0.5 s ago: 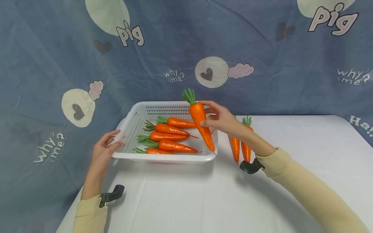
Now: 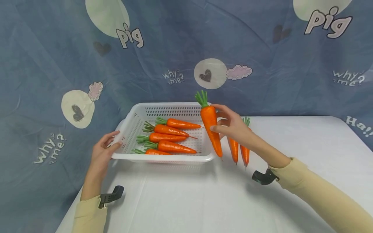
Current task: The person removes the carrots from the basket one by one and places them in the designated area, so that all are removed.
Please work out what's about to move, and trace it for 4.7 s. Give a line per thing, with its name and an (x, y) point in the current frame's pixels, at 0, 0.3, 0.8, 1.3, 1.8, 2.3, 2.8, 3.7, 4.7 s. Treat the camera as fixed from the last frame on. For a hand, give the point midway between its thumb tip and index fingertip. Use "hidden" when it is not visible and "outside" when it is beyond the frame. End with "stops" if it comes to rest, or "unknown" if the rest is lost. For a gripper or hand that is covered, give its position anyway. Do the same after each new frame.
orange toy carrot: (212, 129) (221, 133) (234, 137) (250, 139) (259, 142) (264, 148) (266, 148) (261, 145) (257, 142)
right hand: (205, 117) (214, 121) (225, 125) (237, 128) (248, 131) (256, 136) stops

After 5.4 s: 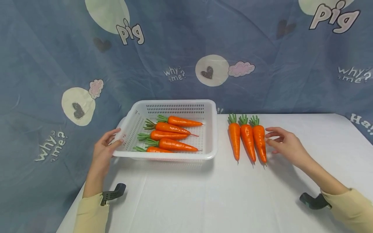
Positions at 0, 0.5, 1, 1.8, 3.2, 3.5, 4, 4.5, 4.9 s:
right hand: (259, 134) (245, 135) (229, 142) (194, 144) (151, 144) (152, 145) (150, 147) stops

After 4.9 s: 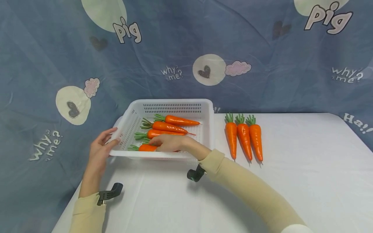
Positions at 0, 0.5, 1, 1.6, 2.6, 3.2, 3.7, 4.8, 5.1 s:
orange toy carrot: (152, 148) (154, 147) (154, 147) (156, 146) (155, 136) (160, 123) (166, 126) (176, 118) (180, 114)
right hand: (146, 147) (148, 145) (146, 146) (142, 143) (140, 134) (146, 119) (152, 116) (170, 108) (176, 104)

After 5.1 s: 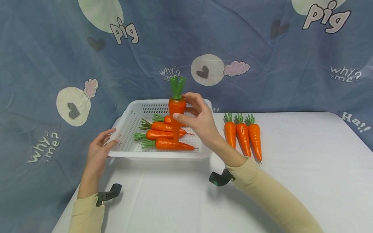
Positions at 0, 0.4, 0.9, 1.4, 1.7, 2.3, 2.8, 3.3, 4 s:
orange toy carrot: (177, 118) (187, 116) (198, 121) (207, 127) (215, 130) (231, 134) (248, 137) (262, 140) (270, 140)
right hand: (174, 106) (185, 102) (195, 102) (204, 109) (212, 112) (227, 115) (241, 117) (254, 119) (263, 122)

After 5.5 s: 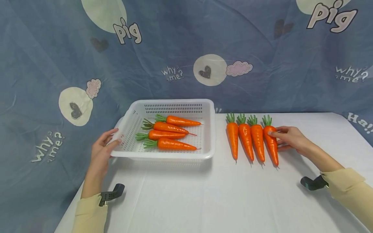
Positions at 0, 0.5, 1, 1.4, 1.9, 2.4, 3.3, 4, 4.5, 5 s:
right hand: (265, 131) (265, 132) (268, 132) (266, 132) (253, 134) (236, 138) (202, 144) (183, 146) (173, 144) (165, 143)

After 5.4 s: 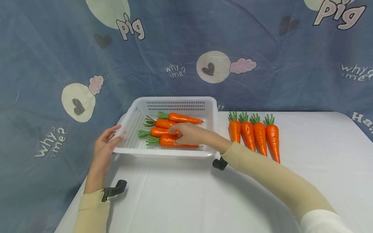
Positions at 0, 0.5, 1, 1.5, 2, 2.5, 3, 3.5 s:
orange toy carrot: (175, 142) (176, 144) (172, 146) (172, 147) (169, 141) (169, 130) (169, 124) (173, 115)
right hand: (165, 139) (166, 142) (166, 143) (164, 144) (163, 139) (162, 126) (164, 117) (170, 106)

